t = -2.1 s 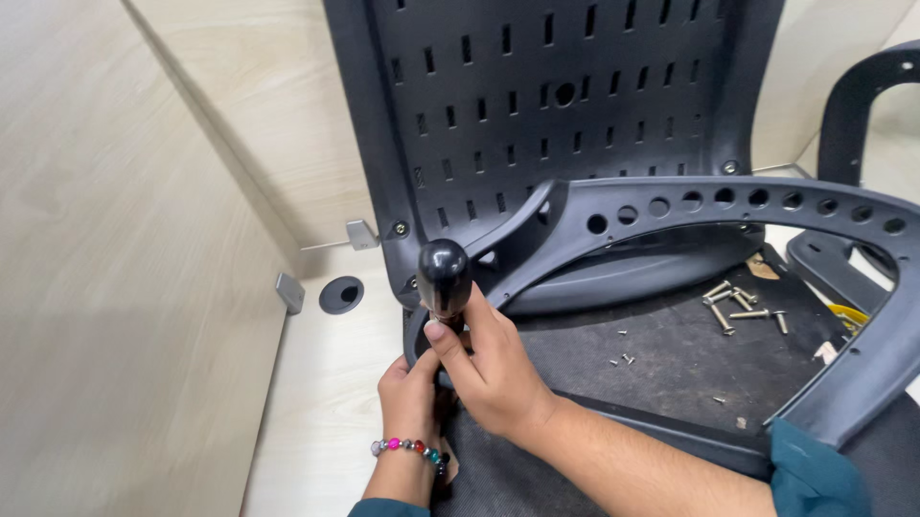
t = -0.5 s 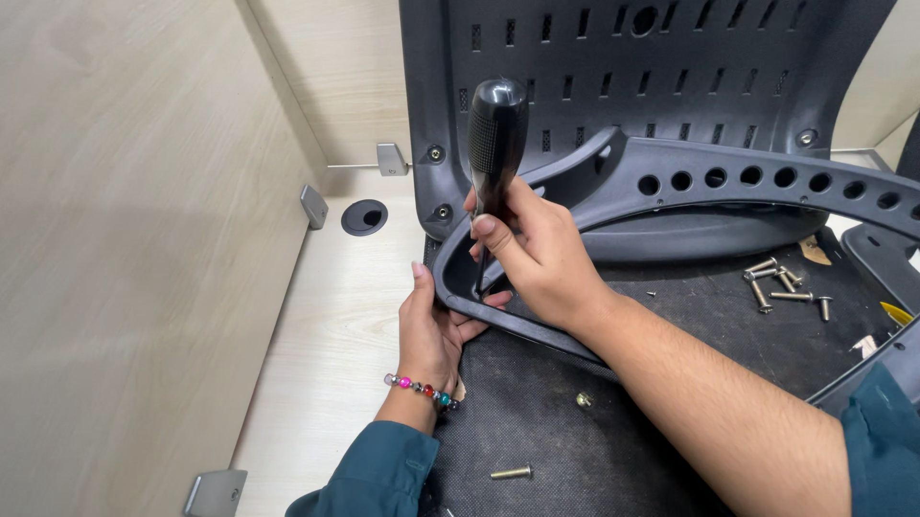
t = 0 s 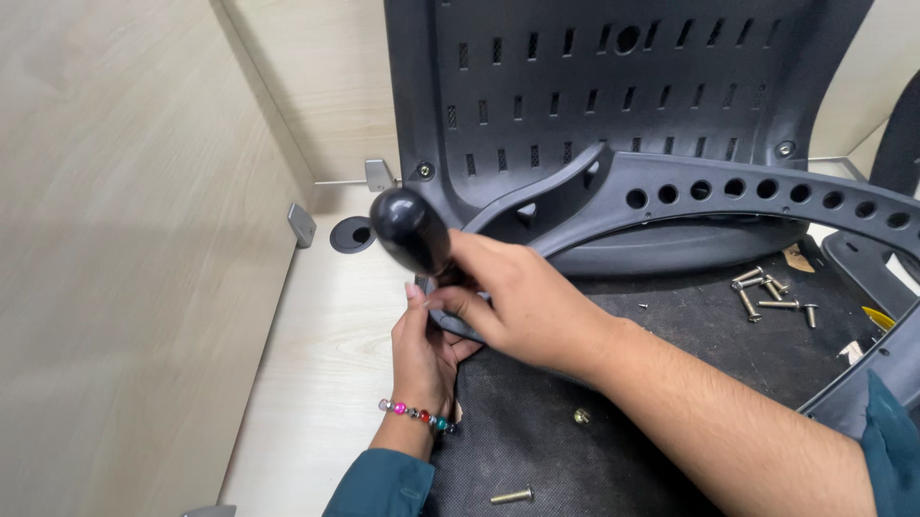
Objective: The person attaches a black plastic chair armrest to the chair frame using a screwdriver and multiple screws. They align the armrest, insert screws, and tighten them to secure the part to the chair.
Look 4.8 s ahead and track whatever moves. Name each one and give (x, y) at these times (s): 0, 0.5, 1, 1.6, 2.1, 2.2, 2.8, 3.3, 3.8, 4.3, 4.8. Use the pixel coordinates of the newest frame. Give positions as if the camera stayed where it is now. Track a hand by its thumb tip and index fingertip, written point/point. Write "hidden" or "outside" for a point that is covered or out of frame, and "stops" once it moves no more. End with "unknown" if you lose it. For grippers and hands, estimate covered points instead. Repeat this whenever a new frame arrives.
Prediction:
black-handled screwdriver: (427, 251) (410, 237) (406, 258) (416, 249) (406, 261) (404, 263) (434, 231) (459, 207) (425, 213) (490, 198) (461, 226)
right hand: (430, 296)/(424, 259) (437, 289)/(444, 257) (411, 290)/(421, 267) (426, 293)/(416, 224) (429, 296)/(410, 275) (430, 293)/(409, 277) (466, 232)/(428, 260) (463, 234)/(438, 236) (444, 245)/(435, 261) (507, 212)/(451, 235) (478, 230)/(434, 259)

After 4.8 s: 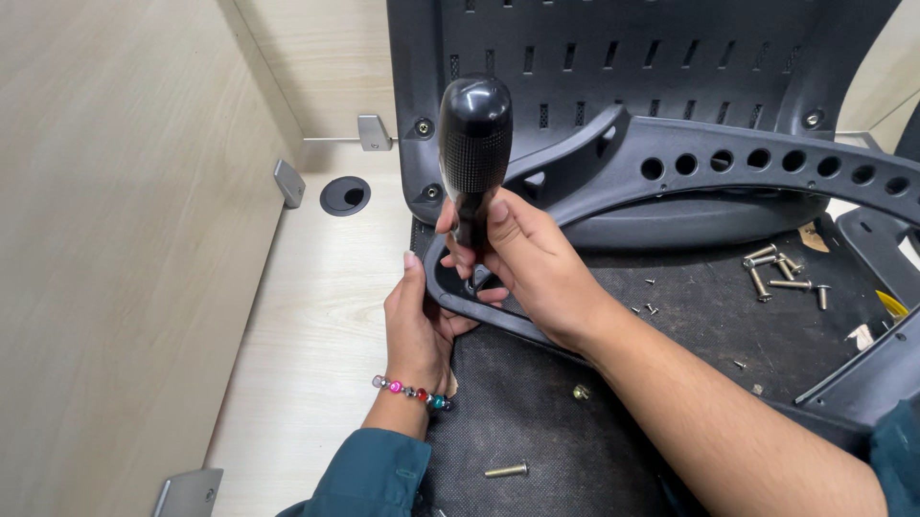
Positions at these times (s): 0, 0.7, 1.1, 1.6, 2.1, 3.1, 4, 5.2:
black-handled screwdriver: (471, 187) (449, 185) (427, 203) (431, 210) (426, 244) (568, 187) (500, 175) (408, 231)
left hand: (404, 254)/(464, 259) (404, 257)/(460, 265) (409, 251)/(457, 255) (441, 274)/(453, 275) (448, 294)/(455, 276) (432, 245)/(481, 261) (416, 248)/(472, 273) (441, 260)/(465, 269)
right hand: (492, 192)/(439, 224) (473, 193)/(431, 229) (456, 229)/(411, 215) (470, 229)/(430, 250) (475, 227)/(422, 256) (523, 223)/(528, 187) (489, 225)/(481, 173) (446, 244)/(429, 242)

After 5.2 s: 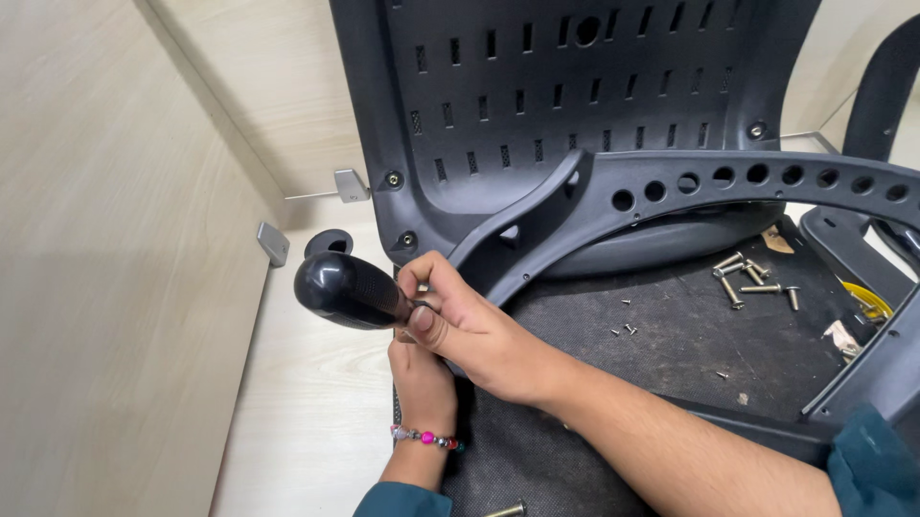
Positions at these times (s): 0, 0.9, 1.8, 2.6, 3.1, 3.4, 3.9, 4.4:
black-handled screwdriver: (374, 300) (404, 330) (405, 264) (428, 243) (434, 241) (423, 273) (511, 235) (545, 203)
black plastic armrest with round holes: (678, 203) (681, 196) (682, 204) (676, 213) (671, 212) (667, 214) (670, 206) (659, 211)
left hand: (417, 313)/(444, 317) (430, 328)/(443, 330) (400, 300)/(434, 279) (407, 299)/(458, 306) (405, 298)/(455, 311) (398, 300)/(454, 306) (398, 294)/(444, 326) (429, 322)/(459, 321)
right hand: (411, 311)/(398, 305) (410, 289)/(408, 341) (440, 256)/(405, 303) (452, 249)/(414, 261) (469, 233)/(433, 299) (442, 283)/(418, 316) (498, 196)/(476, 279) (526, 222)/(511, 209)

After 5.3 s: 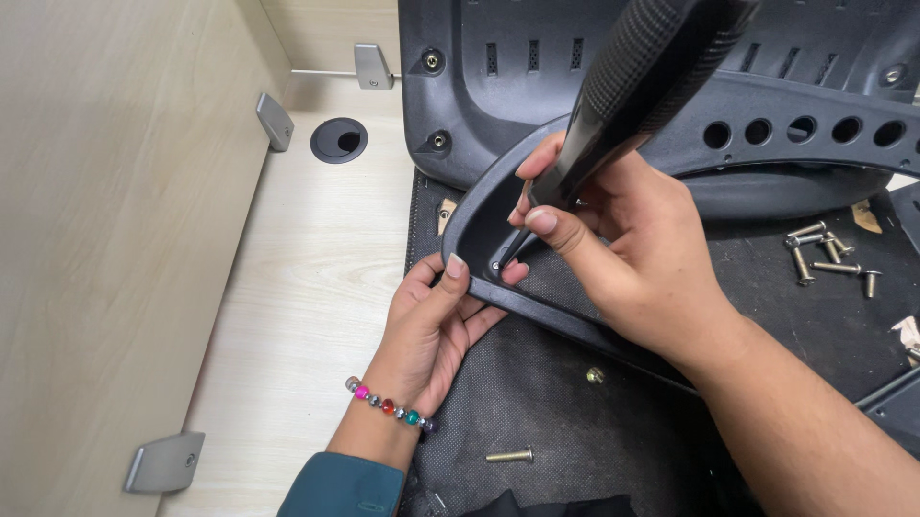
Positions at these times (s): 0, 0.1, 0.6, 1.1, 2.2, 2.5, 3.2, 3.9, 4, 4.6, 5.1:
black-handled screwdriver: (592, 144) (591, 141) (419, 160) (422, 198) (570, 94) (539, 100) (547, 94) (371, 165) (370, 165) (486, 119) (400, 199)
black plastic armrest with round holes: (788, 154) (787, 155) (808, 131) (810, 148) (808, 150) (808, 155) (810, 153) (811, 138) stops
small silver screw: (494, 266) (492, 267) hidden hidden (491, 241) (487, 245) (489, 246) hidden hidden hidden hidden
left hand: (458, 253)/(481, 255) (454, 255)/(478, 255) (463, 257)/(473, 243) (446, 237)/(477, 246) (447, 228)/(465, 220) (445, 226)/(468, 224) (447, 230)/(466, 229) (452, 232)/(464, 229) (450, 231)/(465, 232) (431, 225)/(461, 241) (434, 237)/(455, 225)
right hand: (537, 217)/(535, 171) (533, 218)/(531, 170) (446, 240)/(452, 208) (479, 208)/(454, 200) (531, 161)/(519, 118) (504, 173)/(493, 134) (511, 166)/(499, 130) (398, 227)/(415, 184) (410, 230)/(411, 184) (470, 183)/(472, 107) (431, 251)/(430, 207)

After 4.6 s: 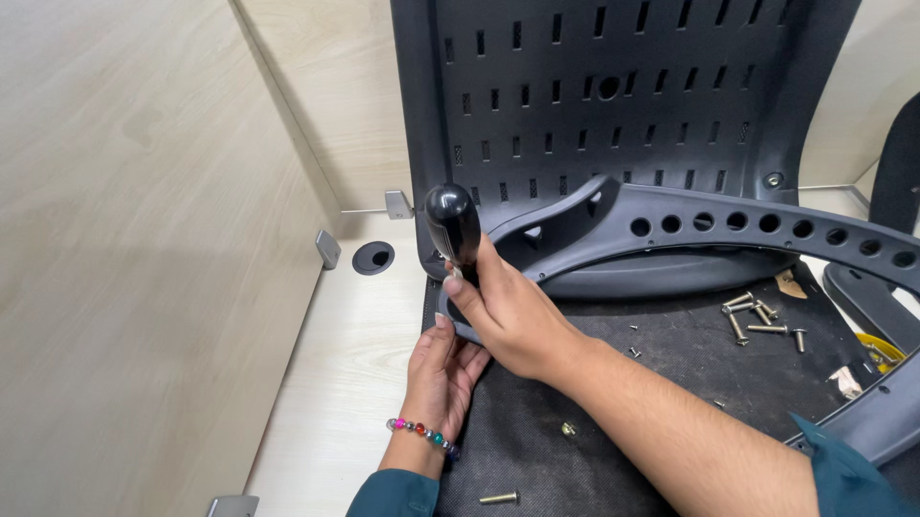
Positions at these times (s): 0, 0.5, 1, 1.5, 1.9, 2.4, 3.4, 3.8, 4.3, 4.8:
black-handled screwdriver: (459, 241) (412, 288) (405, 262) (409, 272) (413, 247) (399, 279) (397, 288) (445, 280) (525, 254) (618, 353)
black plastic armrest with round holes: (693, 240) (700, 241) (702, 244) (701, 243) (694, 243) (696, 245) (701, 245) (704, 248) (694, 247) (684, 257)
left hand: (439, 311)/(462, 323) (441, 320)/(459, 312) (434, 312)/(464, 316) (441, 316)/(461, 316) (427, 311)/(458, 316) (430, 315)/(456, 315) (433, 319)/(456, 316) (438, 323)/(459, 320) (453, 327)/(452, 336) (485, 347)/(469, 331)
right hand: (449, 277)/(452, 235) (429, 319)/(427, 292) (438, 293)/(419, 272) (425, 296)/(420, 282) (430, 274)/(423, 271) (430, 269)/(403, 305) (430, 266)/(404, 301) (454, 253)/(454, 312) (506, 262)/(506, 297) (612, 325)/(646, 358)

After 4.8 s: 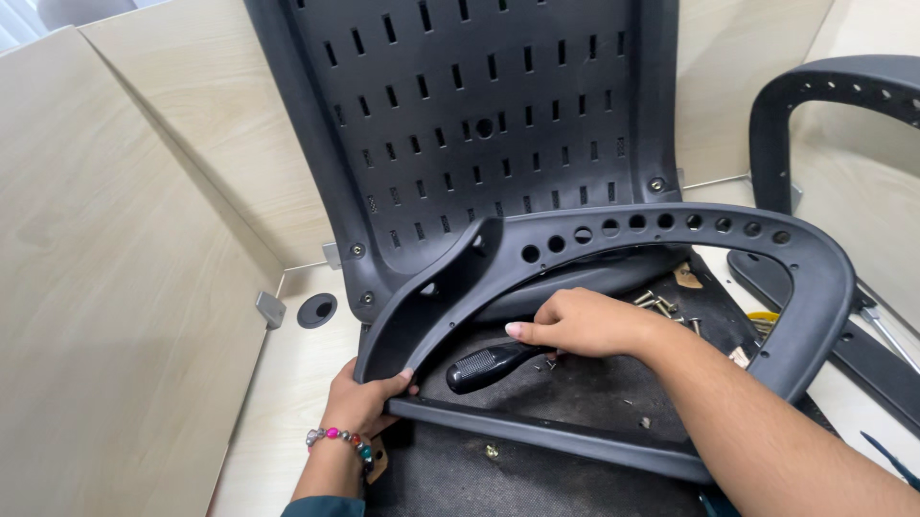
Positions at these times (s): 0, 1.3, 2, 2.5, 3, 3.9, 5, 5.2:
black-handled screwdriver: (520, 355) (564, 344) stops
black plastic armrest with round holes: (578, 251) (565, 264) (556, 264) (558, 265) (589, 244) (584, 246) stops
left hand: (409, 372)/(396, 359) (407, 417)/(386, 381) (399, 430)/(388, 417) (402, 424)/(394, 418) (410, 382)/(401, 372) (389, 369)/(391, 369) (400, 375)/(399, 373) (402, 374)/(400, 373)
right hand: (508, 330)/(553, 353) (460, 340)/(472, 344) (424, 381)/(422, 395) (411, 384)/(414, 396) (432, 339)/(424, 353) (435, 333)/(421, 354) (437, 334)/(423, 357) (436, 338)/(426, 360)

